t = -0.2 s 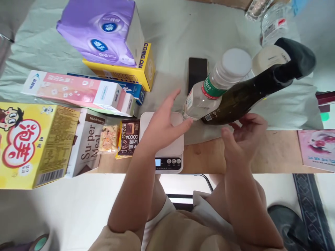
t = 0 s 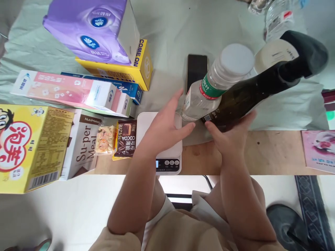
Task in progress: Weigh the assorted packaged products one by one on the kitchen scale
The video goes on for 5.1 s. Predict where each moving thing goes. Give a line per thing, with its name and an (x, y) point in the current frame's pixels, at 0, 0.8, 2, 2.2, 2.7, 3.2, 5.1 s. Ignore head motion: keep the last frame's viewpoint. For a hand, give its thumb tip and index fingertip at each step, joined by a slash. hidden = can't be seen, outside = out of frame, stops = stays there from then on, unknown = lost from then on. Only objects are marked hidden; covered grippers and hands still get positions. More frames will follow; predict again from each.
clear plastic bottle with green label: (211, 87) (211, 85) (158, 122) (158, 122) (158, 122) (171, 122) (136, 71)
dark green pump bottle: (249, 94) (292, 116) (257, 129) stops
left hand: (193, 127)/(185, 89) (207, 116)/(199, 87) (134, 173)/(142, 104) (113, 178)/(123, 102) (128, 180)/(132, 107) (158, 163)/(156, 113) (235, 139)/(236, 135)
right hand: (206, 123)/(239, 102) (269, 136)/(325, 121) (180, 151)/(188, 121) (185, 154)/(195, 124) (183, 155)/(194, 124) (161, 152)/(167, 124) unknown

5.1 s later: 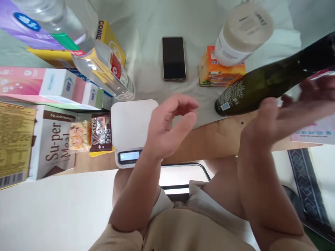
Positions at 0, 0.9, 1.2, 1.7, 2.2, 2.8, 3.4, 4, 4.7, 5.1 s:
dark green pump bottle: (267, 84) (276, 84) (193, 105) (82, 100) (71, 103) (71, 103) (96, 95) (122, 24) (113, 22) (105, 13)
left hand: (197, 115)/(200, 111) (218, 125)/(215, 106) (185, 145)/(178, 97) (126, 155)/(106, 96) (34, 149)/(38, 96) (50, 142)/(68, 101) (85, 137)/(72, 106) (109, 117)/(116, 110) (85, 112)/(92, 114) (95, 111)/(98, 112)

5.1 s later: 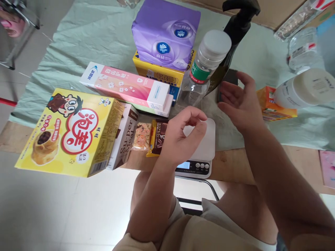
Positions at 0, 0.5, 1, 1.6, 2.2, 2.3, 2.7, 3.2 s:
white Dove jar: (305, 89) (305, 89) (323, 84) (311, 97) (212, 138) (213, 138) (218, 140) (218, 140)
left hand: (206, 123)/(205, 123) (259, 132)/(249, 132) (308, 103)/(307, 76) (311, 129)/(308, 78) (215, 166)/(205, 119) (215, 165)/(205, 118) (194, 168)/(189, 117) (196, 166)/(197, 122)
right hand: (211, 105)/(226, 77) (267, 123)/(287, 110) (297, 110)/(329, 99) (289, 119)/(315, 97) (217, 146)/(216, 129) (217, 147)/(217, 129) (232, 139)/(241, 123) (231, 137)/(240, 125)

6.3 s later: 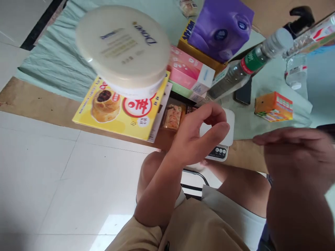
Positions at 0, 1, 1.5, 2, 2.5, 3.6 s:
orange soap box: (274, 107) (282, 103) (320, 102) (266, 116) (247, 122) (261, 124)
left hand: (230, 124)/(221, 131) (290, 98)/(281, 105) unknown
right hand: (278, 148)/(273, 139) (273, 115)/(281, 104) (307, 123)/(323, 108) (249, 146)/(267, 120) (243, 145)/(251, 125) (250, 156)/(258, 143)

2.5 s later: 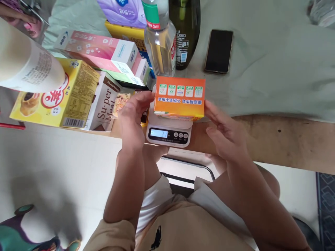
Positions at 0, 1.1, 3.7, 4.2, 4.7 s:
orange soap box: (180, 99) (181, 97) (209, 71) (218, 68) (217, 66)
left hand: (131, 96)/(154, 96) (130, 80)/(145, 81) (152, 123)/(167, 103) (152, 122)/(167, 103) (159, 121)/(173, 103)
right hand: (204, 129)/(202, 102) (216, 142)/(214, 124) (206, 94)/(217, 63) (214, 89)/(224, 63) (217, 81)/(239, 50)

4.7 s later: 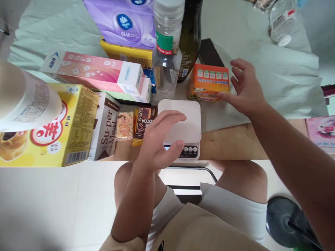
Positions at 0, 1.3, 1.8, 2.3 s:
pink box with cartoon girl: (322, 131) outside (320, 137) (189, 145)
left hand: (188, 144)/(191, 122) outside/(333, 126) unknown
right hand: (220, 95)/(233, 68) outside unknown

